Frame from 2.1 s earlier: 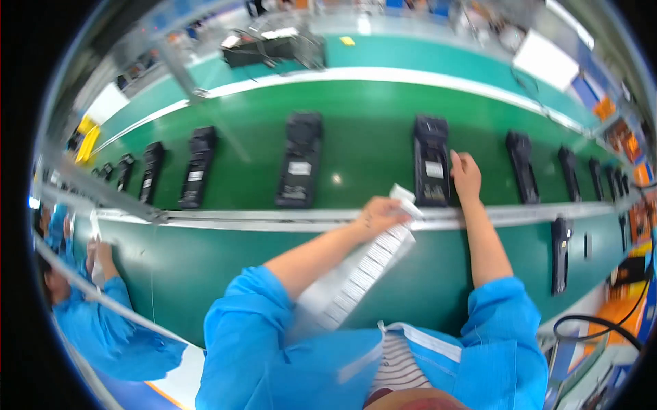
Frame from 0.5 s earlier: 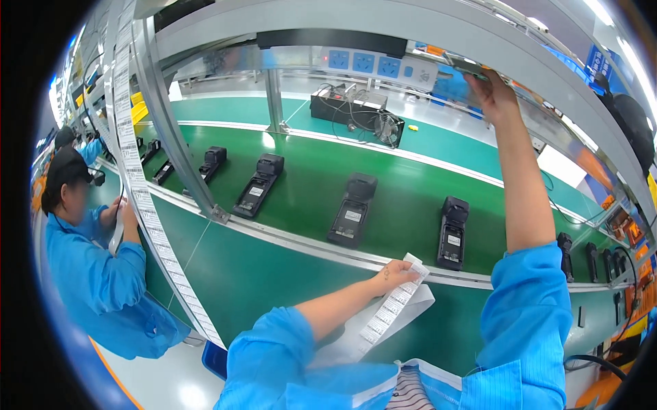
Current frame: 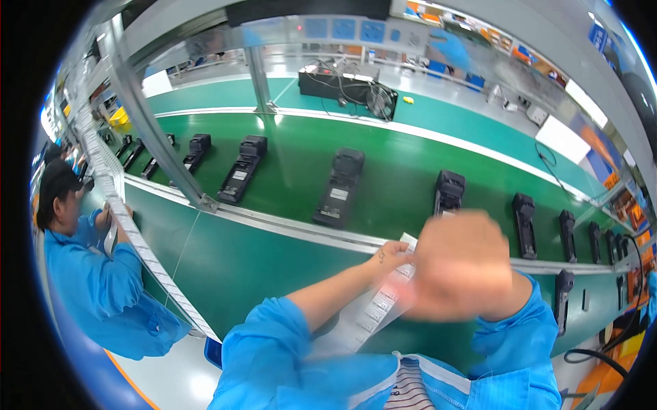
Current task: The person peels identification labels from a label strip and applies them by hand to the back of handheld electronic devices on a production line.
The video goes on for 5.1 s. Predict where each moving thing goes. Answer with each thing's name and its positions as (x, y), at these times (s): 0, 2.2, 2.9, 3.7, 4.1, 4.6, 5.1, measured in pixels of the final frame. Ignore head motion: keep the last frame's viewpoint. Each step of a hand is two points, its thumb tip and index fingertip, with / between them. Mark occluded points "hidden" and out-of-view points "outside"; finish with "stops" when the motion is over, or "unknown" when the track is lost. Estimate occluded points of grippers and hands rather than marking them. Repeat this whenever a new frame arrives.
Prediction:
long white label strip: (382, 302) outside (333, 367) (419, 284) (420, 284) (421, 281) (415, 285)
right hand: (389, 276)/(423, 275) (438, 273)/(449, 282) (443, 272)/(454, 282) (468, 235)/(461, 238) (460, 234)/(460, 239) (466, 240)/(467, 248) (460, 241)/(463, 253)

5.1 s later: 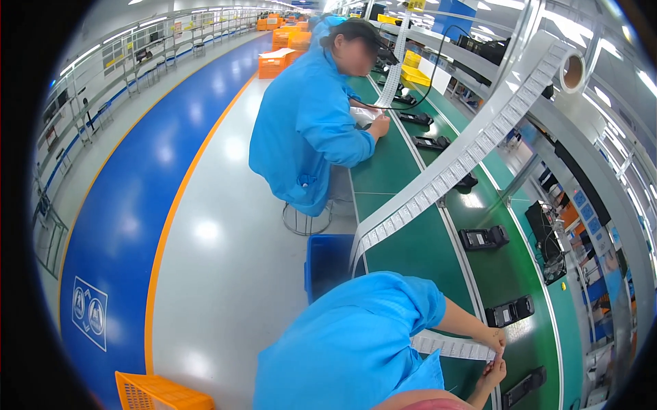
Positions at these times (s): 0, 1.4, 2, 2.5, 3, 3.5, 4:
long white label strip: (456, 348) (481, 339) (485, 339) (487, 344) (486, 344) (486, 347) (483, 351)
small white barcode label: hidden (518, 339) (532, 368) (524, 368) (524, 366) (520, 367) (530, 358)
left hand: (499, 354)/(497, 356) (509, 345)/(505, 345) (520, 340)/(515, 342) (512, 353)/(508, 357) (511, 357)/(507, 360) (509, 362)/(506, 365) (502, 370)/(503, 371)
right hand: (503, 355)/(495, 363) (515, 346)/(514, 348) (536, 370)/(533, 373) (529, 369)/(526, 373) (528, 367)/(525, 371) (524, 367)/(525, 378) (518, 361)/(520, 362)

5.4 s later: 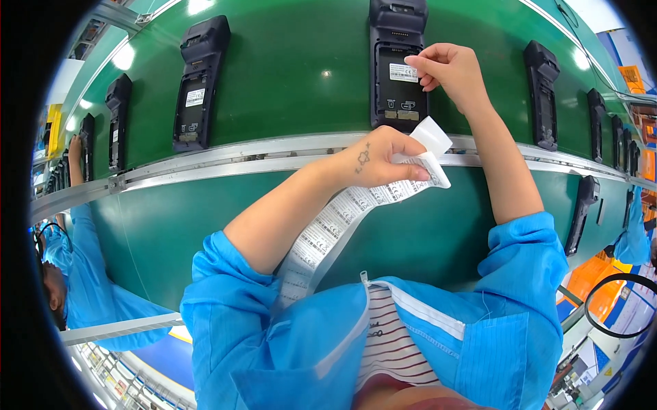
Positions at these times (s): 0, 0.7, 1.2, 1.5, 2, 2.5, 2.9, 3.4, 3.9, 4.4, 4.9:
long white label strip: (341, 213) (358, 212) (389, 200) (398, 202) (424, 197) (430, 195) (437, 190) (443, 191) (448, 199) (451, 206) (460, 210)
small white barcode label: (403, 73) (405, 74) (421, 78) stops
small white barcode label: hidden hidden (466, 136) (477, 139) (499, 135) (554, 104) (540, 107) (538, 107) (544, 112) (553, 118) (553, 118)
left hand: (425, 176)/(430, 167) (442, 182)/(447, 173) (455, 141)/(454, 148) (455, 137)/(450, 148) (462, 143)/(461, 141) (461, 152)/(457, 150) (462, 148)/(457, 145) (468, 150)/(464, 146) (479, 162)/(482, 160) (485, 173)/(486, 172) (492, 177)/(493, 177)
right hand: (411, 60)/(417, 65) (406, 63)/(415, 68) (447, 86)/(456, 90) (473, 136)/(469, 136) (475, 143)/(477, 138) (553, 97)/(552, 101) (537, 99)/(538, 103) (533, 100)/(534, 102) (518, 106)/(525, 109) (497, 138)/(497, 139) (486, 146)/(485, 148)

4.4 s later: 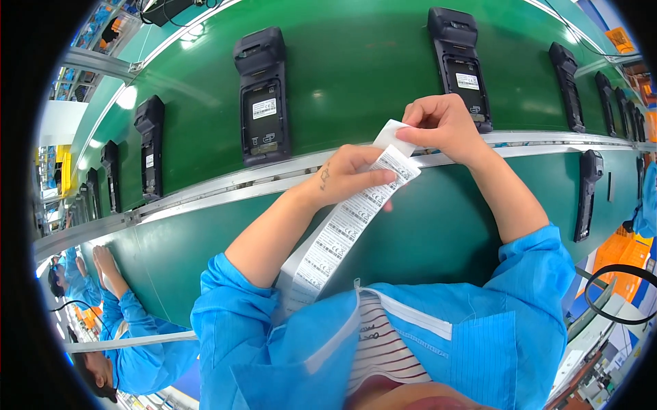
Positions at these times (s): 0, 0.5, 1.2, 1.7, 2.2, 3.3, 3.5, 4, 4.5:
long white label strip: (347, 223) (366, 226) (370, 217) (377, 219) (385, 215) (398, 214) (402, 213) (421, 204) (425, 201)
small white barcode label: hidden (421, 166) (430, 149) (472, 74) (458, 84) (455, 90) stops
left hand: (392, 179)/(401, 176) (406, 181)/(413, 180) (414, 170)/(419, 170) (417, 167)/(421, 160) (425, 165)/(429, 160) (439, 145)/(438, 134) (453, 134)/(442, 130) (464, 121)/(457, 124) (476, 128)/(465, 125)
right hand: (402, 133)/(408, 134) (396, 146)/(398, 147) (407, 137)/(411, 143) (459, 76)/(459, 79) (455, 73)/(459, 77) (454, 124)/(454, 121) (468, 116)/(470, 120) (473, 116)/(475, 120) (483, 111)/(481, 110)

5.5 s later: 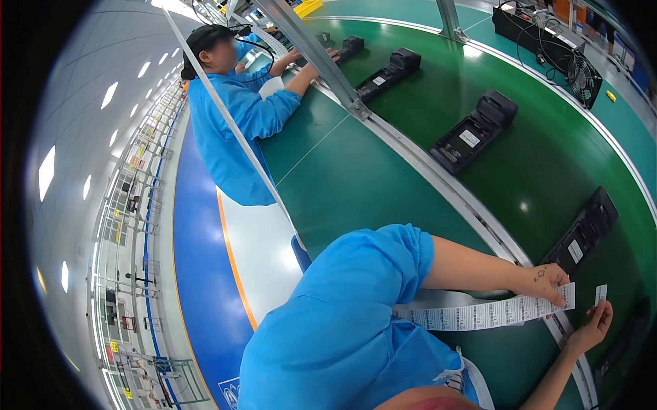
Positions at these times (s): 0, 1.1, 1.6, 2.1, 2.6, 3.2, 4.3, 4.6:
long white label strip: (489, 315) hidden (496, 324) (498, 324) (492, 304) (512, 306) (528, 311) (513, 315)
small white barcode label: (601, 294) hidden (601, 302) (598, 294) (595, 284) (629, 309) (611, 309) (612, 311)

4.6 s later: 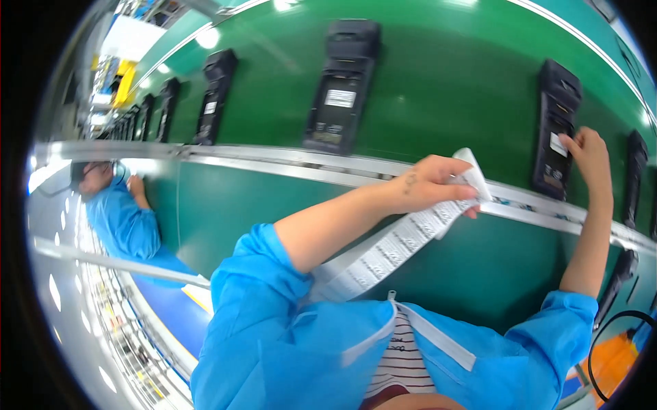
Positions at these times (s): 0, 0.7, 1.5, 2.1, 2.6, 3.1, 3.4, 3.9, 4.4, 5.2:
long white label strip: (402, 242) (421, 246) (440, 249) (450, 254) (464, 256) (478, 250) (476, 257) (486, 257) (498, 256) (514, 251)
small white barcode label: hidden hidden hidden hidden hidden (576, 129) (556, 140) (553, 139) (550, 139) (565, 147)
left hand: (472, 196)/(477, 198) (476, 210)/(482, 209) (494, 208)/(499, 205) (508, 214)/(514, 207) (516, 216)/(522, 210) (532, 211)/(533, 203) (534, 221)/(535, 212) (545, 225)/(544, 215) (553, 223)/(559, 212) (541, 200)/(534, 205)
right hand: (564, 134)/(577, 144) (494, 170)/(496, 168) (507, 175)/(510, 183) (515, 179)/(518, 185) (526, 181)/(529, 190) (583, 138)/(582, 138) (567, 129)/(567, 133) (558, 130)/(559, 133) (552, 129)/(556, 133) (558, 216)/(558, 211)

